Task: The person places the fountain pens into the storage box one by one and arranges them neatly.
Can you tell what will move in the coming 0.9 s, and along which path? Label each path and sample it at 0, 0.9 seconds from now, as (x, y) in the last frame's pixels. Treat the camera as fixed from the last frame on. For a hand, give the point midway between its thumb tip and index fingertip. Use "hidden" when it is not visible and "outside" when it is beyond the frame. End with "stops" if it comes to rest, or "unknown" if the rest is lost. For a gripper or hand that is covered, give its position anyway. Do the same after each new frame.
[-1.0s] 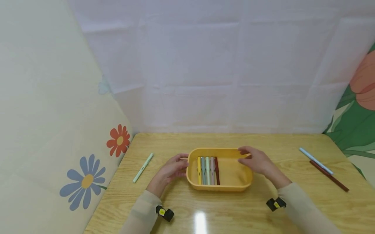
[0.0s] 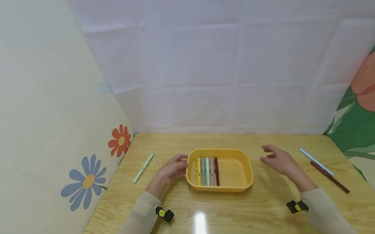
right hand: (247, 151) (271, 155)

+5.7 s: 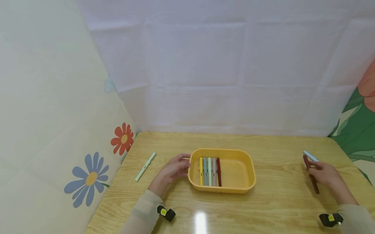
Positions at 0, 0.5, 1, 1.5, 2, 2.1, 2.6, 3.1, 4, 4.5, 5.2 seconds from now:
dark red fountain pen: (311, 174) (305, 173) (299, 173) (292, 171) (284, 169) (283, 169) (276, 168) (268, 168) (259, 167) (253, 167) (246, 167)
right hand: (295, 164) (288, 163) (283, 161) (276, 160) (269, 159) (268, 159) (260, 158) (253, 158) (243, 157) (238, 157) (230, 158)

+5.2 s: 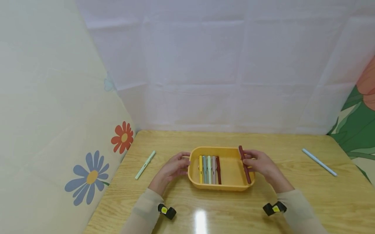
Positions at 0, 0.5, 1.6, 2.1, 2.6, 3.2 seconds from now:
dark red fountain pen: (245, 164) (241, 165) (233, 166) (229, 167) (227, 168) (225, 169)
right hand: (230, 156) (226, 155) (218, 156) (215, 158) (213, 160) (212, 162)

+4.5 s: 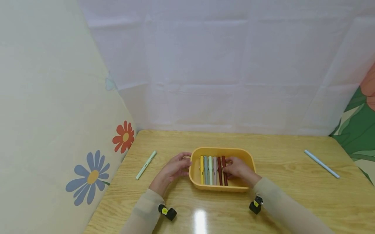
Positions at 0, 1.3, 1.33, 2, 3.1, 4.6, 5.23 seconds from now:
right hand: (212, 165) (214, 165) (214, 165) (220, 157) (253, 151) (284, 153) (295, 154)

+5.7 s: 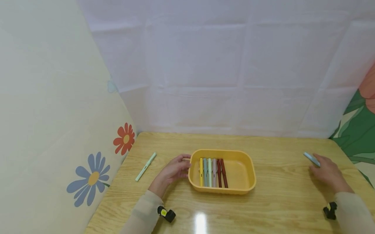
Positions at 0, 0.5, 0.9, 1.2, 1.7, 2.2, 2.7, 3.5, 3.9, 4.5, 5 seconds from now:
light blue fountain pen: (321, 166) (321, 166) (319, 167) (318, 167) (311, 166) (305, 165) (298, 163) (290, 164) (283, 163) (273, 165) (265, 165)

